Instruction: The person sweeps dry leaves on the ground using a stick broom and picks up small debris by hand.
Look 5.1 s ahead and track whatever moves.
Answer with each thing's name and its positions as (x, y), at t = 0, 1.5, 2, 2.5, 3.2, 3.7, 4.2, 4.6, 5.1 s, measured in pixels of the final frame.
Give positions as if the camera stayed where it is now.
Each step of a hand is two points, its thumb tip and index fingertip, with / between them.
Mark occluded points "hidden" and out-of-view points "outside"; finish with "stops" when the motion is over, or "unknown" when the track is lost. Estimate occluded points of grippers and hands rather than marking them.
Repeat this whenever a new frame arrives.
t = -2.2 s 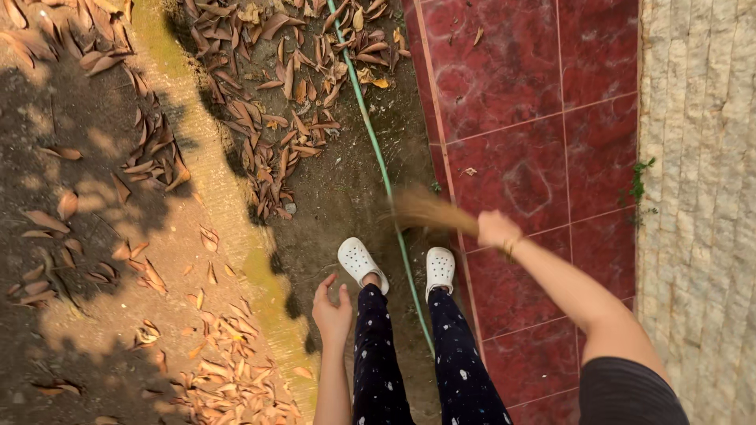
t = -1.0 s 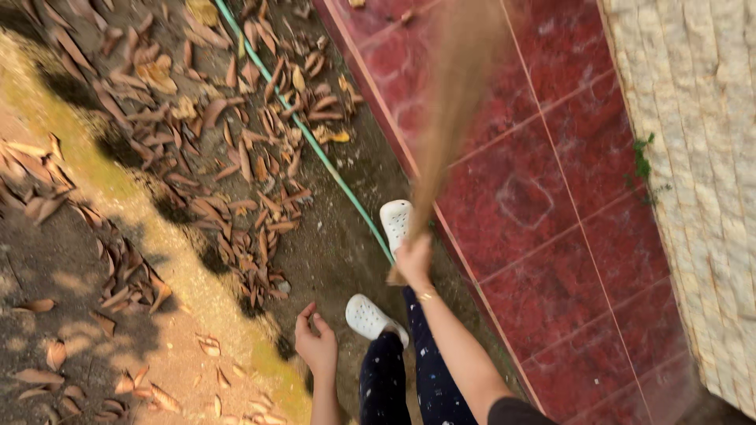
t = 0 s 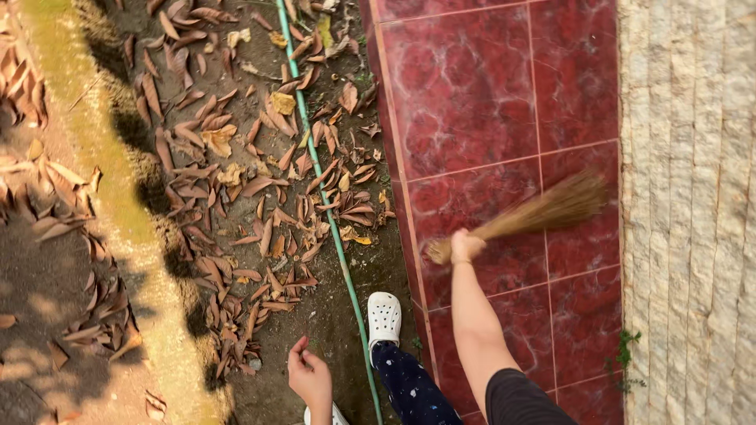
stick broom: (526, 216) outside (215, 229) (244, 324) (183, 350) (201, 270) outside (151, 64) outside
left hand: (306, 352)/(303, 341) outside outside outside outside (72, 408)/(66, 395) (57, 261)/(54, 249) outside outside
right hand: (458, 225)/(470, 233) outside (292, 294)/(305, 283) (278, 322)/(292, 304) (243, 356)/(256, 337) (247, 304)/(268, 291) outside (193, 86)/(217, 82) (95, 59)/(122, 77)

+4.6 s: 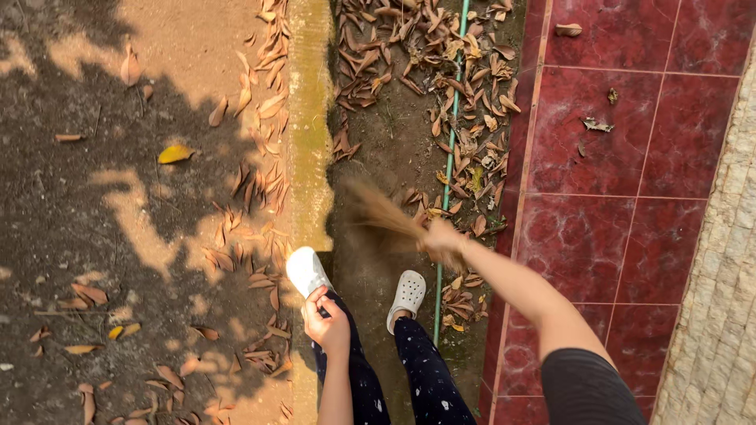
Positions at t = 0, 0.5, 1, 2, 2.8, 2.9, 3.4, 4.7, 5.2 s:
stick broom: (392, 220) (419, 203) (426, 244) (429, 245) (450, 214) (442, 288) (476, 87) (465, 188) (444, 251)
left hand: (323, 297)/(322, 288) (307, 199)/(313, 191) (376, 200)/(382, 198) (487, 251)/(495, 252) (494, 183)/(503, 183) (498, 153)/(505, 155) (494, 86)/(503, 89) (513, 75)/(524, 79) (534, 167)/(543, 173)
right hand: (419, 244)/(429, 240) (409, 259)/(408, 260) (376, 227)/(374, 232) (381, 281)/(387, 279) (400, 246)/(394, 247) (399, 288)/(394, 290) (421, 114)/(423, 116) (425, 176)/(427, 186) (397, 262)/(398, 272)

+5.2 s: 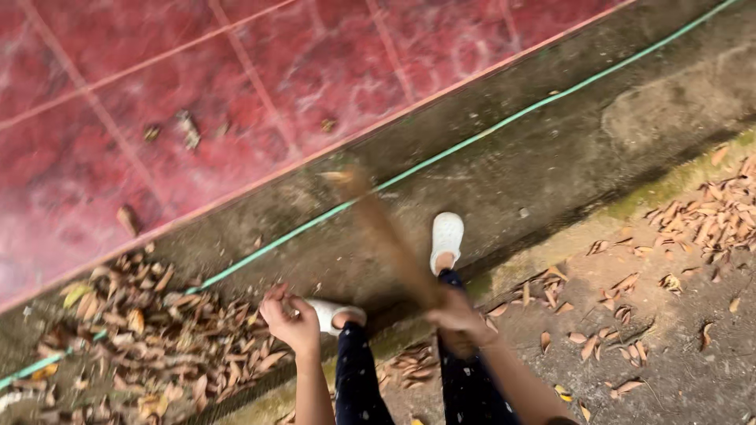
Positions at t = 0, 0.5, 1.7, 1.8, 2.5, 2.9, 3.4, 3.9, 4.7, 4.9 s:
stick broom: (396, 254) (460, 113) (142, 259) (139, 291) (140, 336) (140, 354) outside (144, 362) (191, 391) outside
left hand: (287, 294)/(287, 284) (408, 238)/(406, 228) (215, 381)/(212, 375) (202, 387)/(196, 381) outside outside (233, 418)/(225, 424) (270, 424)/outside outside outside
right hand: (427, 313)/(434, 292) (455, 182)/(462, 179) (228, 279)/(209, 259) (235, 299)/(218, 280) (164, 383)/(163, 353) (182, 368)/(179, 360) (119, 385)/(110, 382) (121, 329)/(110, 318) (177, 360)/(174, 354) (108, 411)/(103, 402)

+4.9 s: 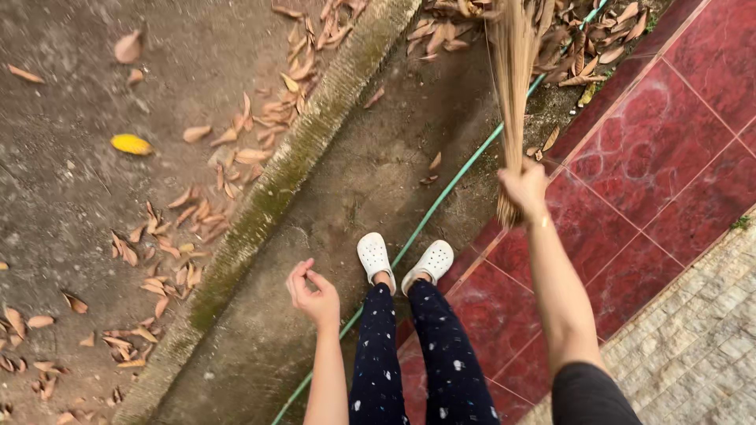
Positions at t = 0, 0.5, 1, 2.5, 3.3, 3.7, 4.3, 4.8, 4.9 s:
stick broom: (513, 100) (404, 183) (485, 105) outside outside outside outside (592, 6) (596, 33)
left hand: (310, 273)/(311, 263) (324, 229)/(327, 219) (425, 164)/(431, 153) outside outside outside outside outside outside
right hand: (494, 179)/(500, 174) (421, 210)/(429, 204) (518, 180)/(517, 160) (571, 44)/(566, 45) (617, 17)/(610, 11) (643, 41)/(632, 46) outside outside outside

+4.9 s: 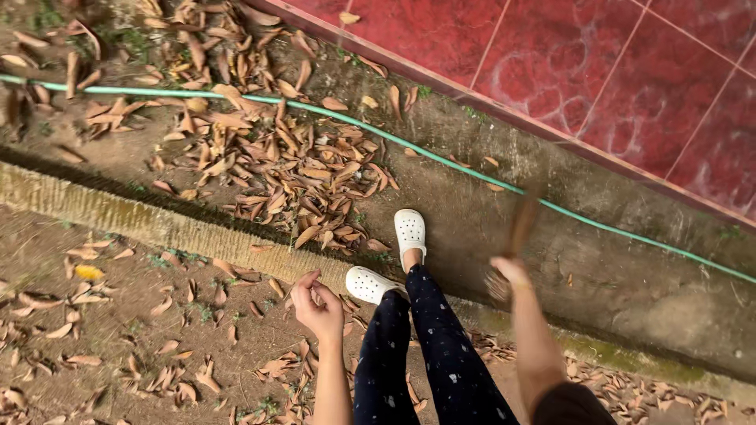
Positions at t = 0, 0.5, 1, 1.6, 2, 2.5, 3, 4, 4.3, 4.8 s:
stick broom: (520, 230) (471, 237) (388, 212) (378, 167) (508, 209) (236, 91) (190, 70) (182, 14) (152, 3) (388, 167)
left hand: (314, 285)/(316, 276) (344, 239)/(348, 229) (383, 227)/(389, 216) (356, 231)/(358, 219) (315, 212)/(315, 200) (230, 220)/(227, 208) (223, 204)/(217, 192) (294, 194)/(287, 186) (284, 185)/(274, 179) (351, 262)/(340, 262)
right hand: (463, 264)/(466, 265) (470, 300)/(481, 281) (411, 273)/(413, 253) (378, 224)/(385, 202) (475, 244)/(479, 242) (257, 159)/(268, 149) (211, 130)/(222, 117) (242, 76)/(248, 56) (233, 74)/(233, 57) (416, 132)/(414, 121)

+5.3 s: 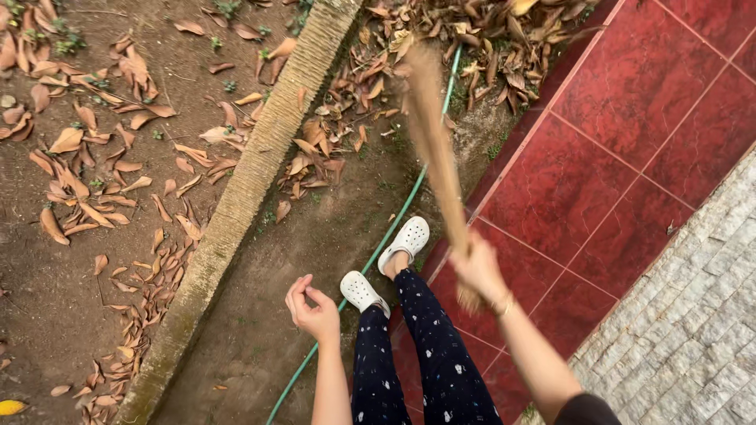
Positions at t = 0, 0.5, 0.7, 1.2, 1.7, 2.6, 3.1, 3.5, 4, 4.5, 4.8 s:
stick broom: (442, 177) (383, 157) (463, 85) (323, 228) (375, 179) (372, 131) (368, 140) (399, 141) (421, 107) (486, 4) (389, 100)
left hand: (306, 289)/(307, 279) (278, 300)/(277, 291) (293, 289)/(291, 280) (285, 294)/(283, 285) (296, 256)/(295, 247) (271, 169)/(273, 158) (298, 135)/(302, 124) (338, 90)/(341, 77) (356, 49)/(362, 34) (363, 19)/(371, 3) outside
right hand: (451, 252)/(458, 235) (412, 200)/(421, 193) (450, 163)/(455, 157) (354, 248)/(360, 247) (407, 235)/(405, 232) (386, 185)/(390, 183) (391, 175)/(393, 180) (427, 188)/(425, 187) (435, 157)/(435, 158) (458, 93)/(457, 95) (396, 120)/(397, 129)

